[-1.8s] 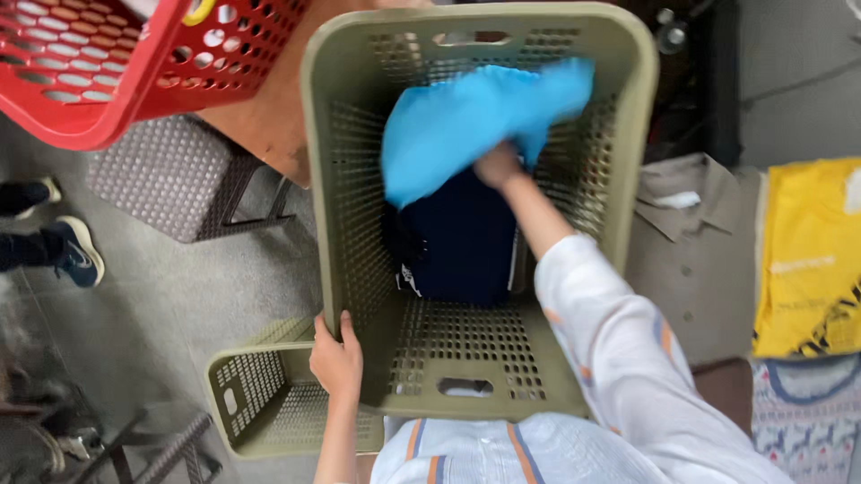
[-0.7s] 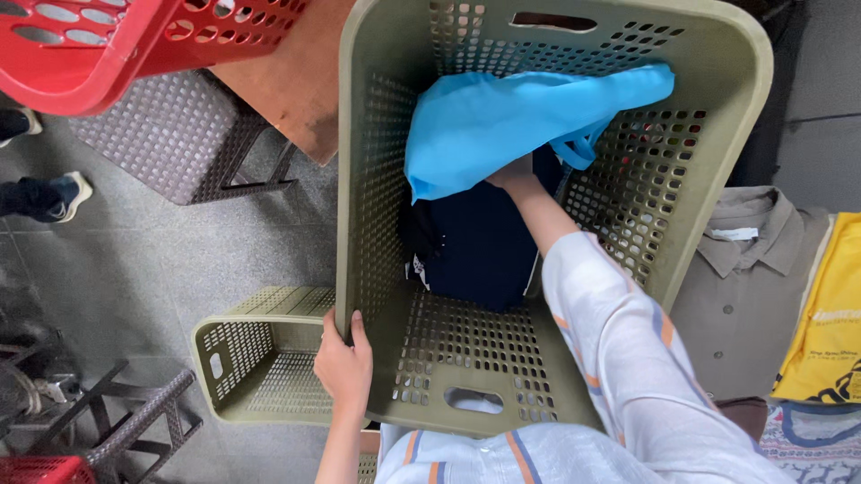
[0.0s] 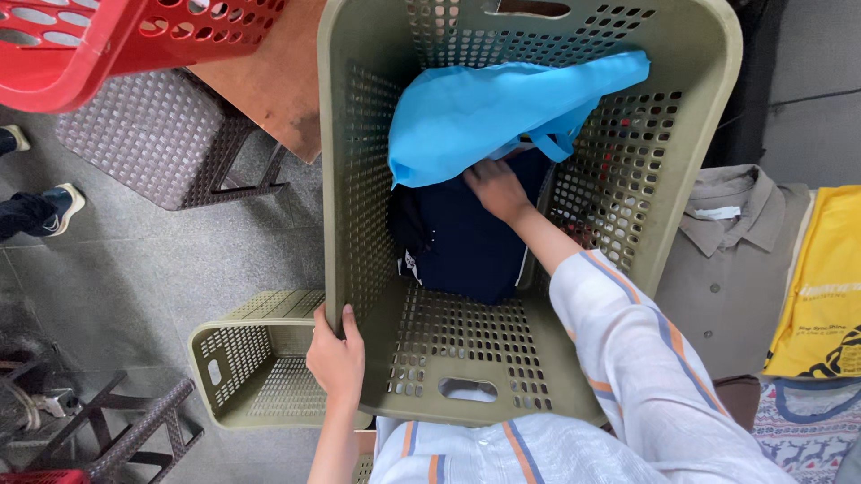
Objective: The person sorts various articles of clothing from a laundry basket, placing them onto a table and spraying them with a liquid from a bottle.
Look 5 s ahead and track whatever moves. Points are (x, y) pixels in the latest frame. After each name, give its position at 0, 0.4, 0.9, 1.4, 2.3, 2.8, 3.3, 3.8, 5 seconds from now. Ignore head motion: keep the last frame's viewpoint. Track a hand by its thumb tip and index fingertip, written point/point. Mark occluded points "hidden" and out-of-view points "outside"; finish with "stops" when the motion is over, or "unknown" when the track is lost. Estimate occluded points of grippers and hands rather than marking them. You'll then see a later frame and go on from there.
large olive laundry basket: (500, 215) (503, 216) (495, 197) (495, 197) (495, 197) (495, 197) (495, 197) (495, 197) (533, 249)
bright blue bag: (498, 114) (504, 113) (520, 142) stops
folded navy garment: (468, 235) (469, 235) (506, 278) (748, 480) outside outside stops
folded salmon garment: hidden hidden (478, 213) (478, 213) (478, 213) (478, 213) (478, 213) (478, 213) (487, 254)
left hand: (345, 309)/(331, 304) (347, 307)/(332, 304) (399, 327)/(361, 309) (650, 360)/(663, 305) outside outside outside (485, 402)/(477, 392) (375, 322)/(359, 314)
right hand: (475, 176)/(464, 166) (485, 173)/(482, 163) (527, 300)/(521, 277) outside outside outside outside (631, 427)/(631, 419) (491, 245)/(497, 232)

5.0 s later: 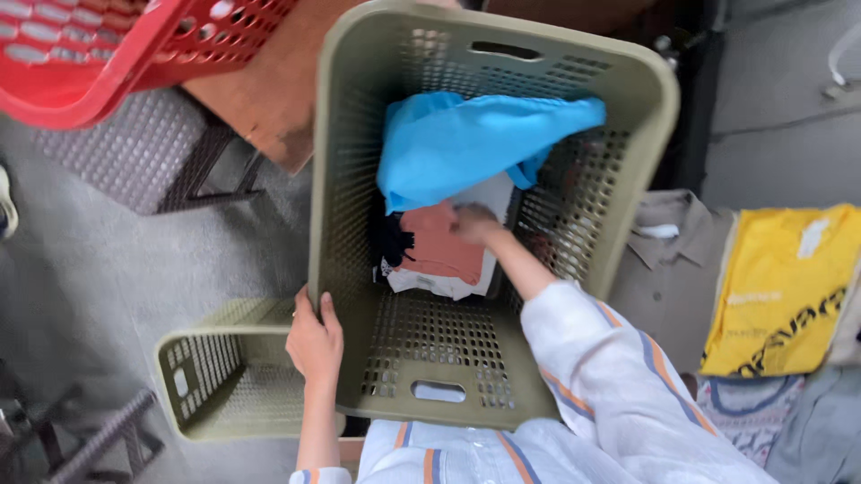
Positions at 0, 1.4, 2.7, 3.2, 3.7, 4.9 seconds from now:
large olive laundry basket: (471, 222) (441, 228) stops
folded salmon garment: (441, 242) outside outside stops
left hand: (325, 296)/(310, 289) outside outside/(672, 469) (614, 480)/(645, 466) (607, 473)/(645, 468) outside/(637, 469)
right hand: (445, 233)/(452, 223) outside outside outside outside outside

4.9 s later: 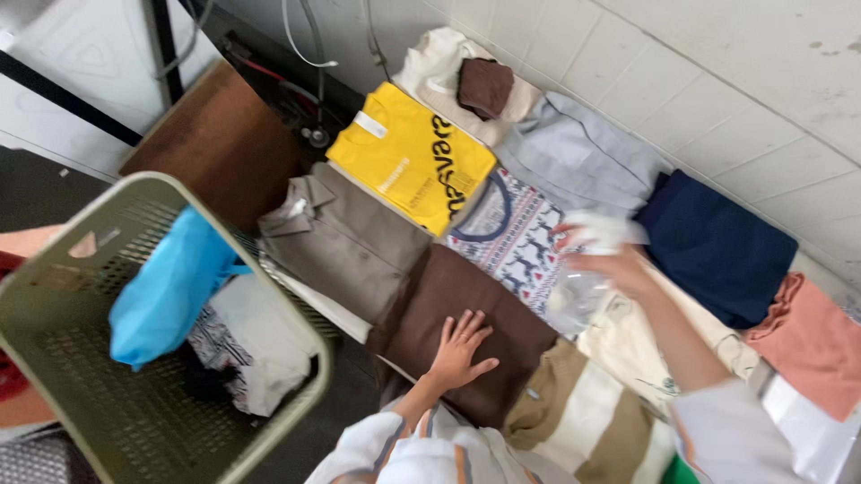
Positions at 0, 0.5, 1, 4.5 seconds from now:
clear spray bottle with white nozzle: (585, 276) (497, 232) (476, 300) (797, 426)
left hand: (495, 364)/(489, 332) outside outside unknown
right hand: (567, 264)/(575, 239) (478, 223)/(489, 193) (458, 287)/(462, 263) (823, 401)/(842, 412)

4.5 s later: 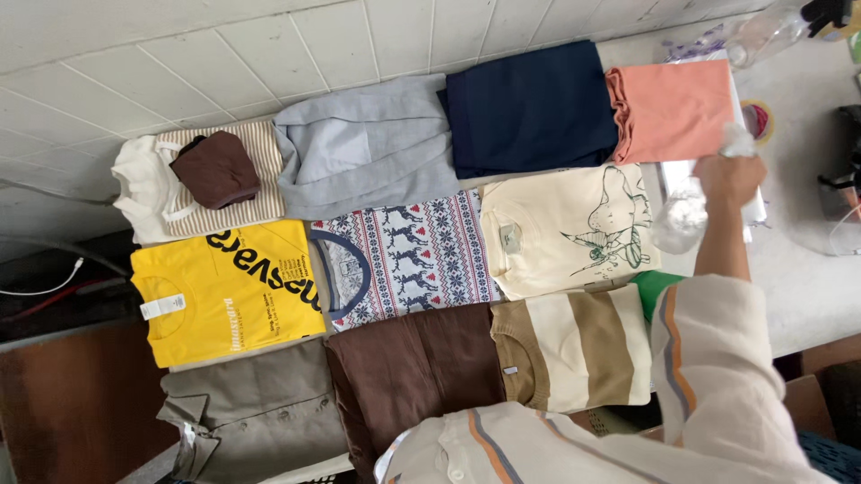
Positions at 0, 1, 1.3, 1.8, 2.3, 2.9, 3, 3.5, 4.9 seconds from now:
clear spray bottle with white nozzle: (700, 199) (388, 230) (437, 237) (416, 239) (336, 226) (381, 236) (378, 236) (387, 247) (413, 242)
small folded brown garment: (217, 169) (217, 169) (217, 169) (145, 161) (104, 181) (89, 175) (182, 165) (234, 174) (237, 181)
small folded black garment: hidden hidden hidden (180, 166) (148, 202) (129, 175) (125, 169) (180, 173) (178, 161)
right hand: (701, 164)/(719, 160) (382, 234)/(381, 216) (418, 237)/(422, 202) (389, 237)/(384, 214) (319, 229)/(306, 207) (371, 233)/(358, 217) (367, 235)/(358, 218) (377, 245)/(369, 226) (405, 245)/(399, 220)

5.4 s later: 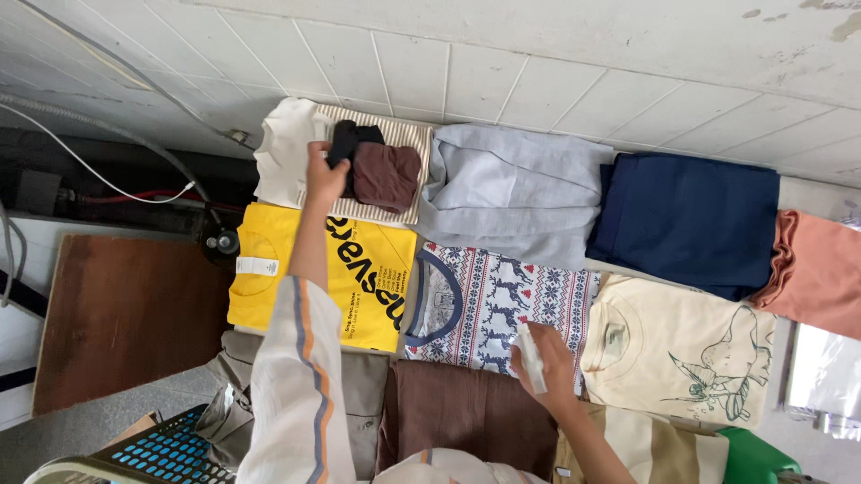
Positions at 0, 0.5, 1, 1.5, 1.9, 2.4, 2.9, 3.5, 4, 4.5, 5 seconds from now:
clear spray bottle with white nozzle: (530, 366) (524, 362) (521, 362) (528, 366) (576, 332) (626, 438) outside outside outside stops
small folded black garment: (350, 145) (327, 150) (256, 118) (305, 160) stops
cream T-shirt with green drawing: (677, 350) (677, 350) (677, 350) (677, 350) (677, 350) (677, 350) (677, 350) (677, 350) (677, 355) (657, 344) (705, 291)
left hand: (346, 161)/(331, 149) (313, 149)/(297, 138) (250, 113)/(232, 90) (285, 154)/(266, 144) (290, 217)/(270, 200) (444, 390)/(442, 376) (466, 388)/(470, 383) (530, 337)/(532, 324) (614, 354)/(584, 332) (623, 349)/(594, 322) (665, 318)/(629, 310)
right hand: (516, 341)/(522, 334) (512, 342)/(518, 331) (509, 344)/(515, 332) (513, 345)/(522, 335) (559, 321)/(571, 304) (603, 432)/(620, 414) outside/(687, 462) outside outside (722, 353)/(754, 360) (817, 339)/(850, 333)

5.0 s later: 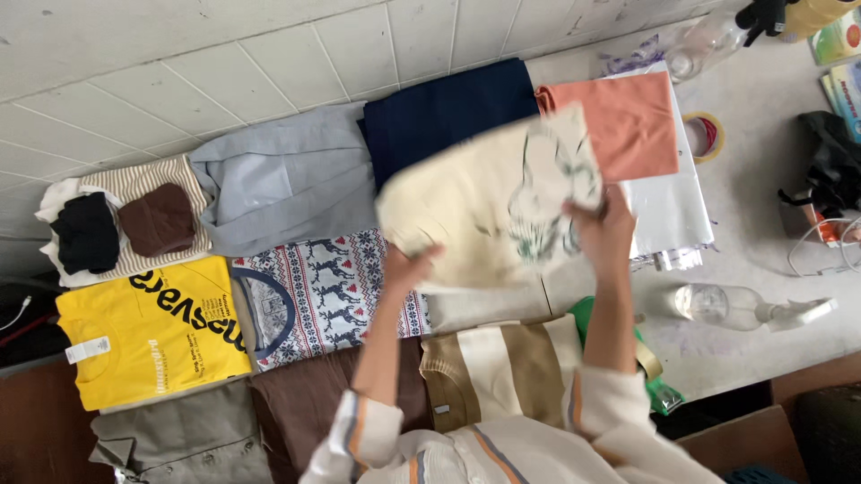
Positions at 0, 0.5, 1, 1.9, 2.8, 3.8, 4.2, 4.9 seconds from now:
folded navy garment: (444, 108) (444, 108) (516, 190) (545, 245) (545, 200) stops
folded salmon garment: (616, 124) (616, 124) (616, 124) (601, 130) (499, 144) (489, 203) stops
cream T-shirt with green drawing: (487, 202) (446, 137) (446, 137) (472, 203) (469, 241) (452, 228) (446, 215) (446, 215)
tan and cream striped sweater: (500, 372) (500, 372) (500, 372) (500, 372) (500, 372) (500, 372) (500, 372) (500, 397)
left hand: (445, 244)/(426, 249) (392, 162)/(381, 166) (400, 164)/(366, 150) (416, 239)/(384, 226) (404, 200)/(413, 189) (444, 282)/(422, 260) (452, 396)/(437, 386) (455, 397)/(429, 380)
right hand: (565, 206)/(589, 188) (528, 142)/(540, 124) (509, 148)/(544, 130) (635, 141)/(669, 133) (555, 114)/(564, 104) (553, 251)/(575, 233) (556, 323)/(561, 326) (533, 405)/(550, 371)

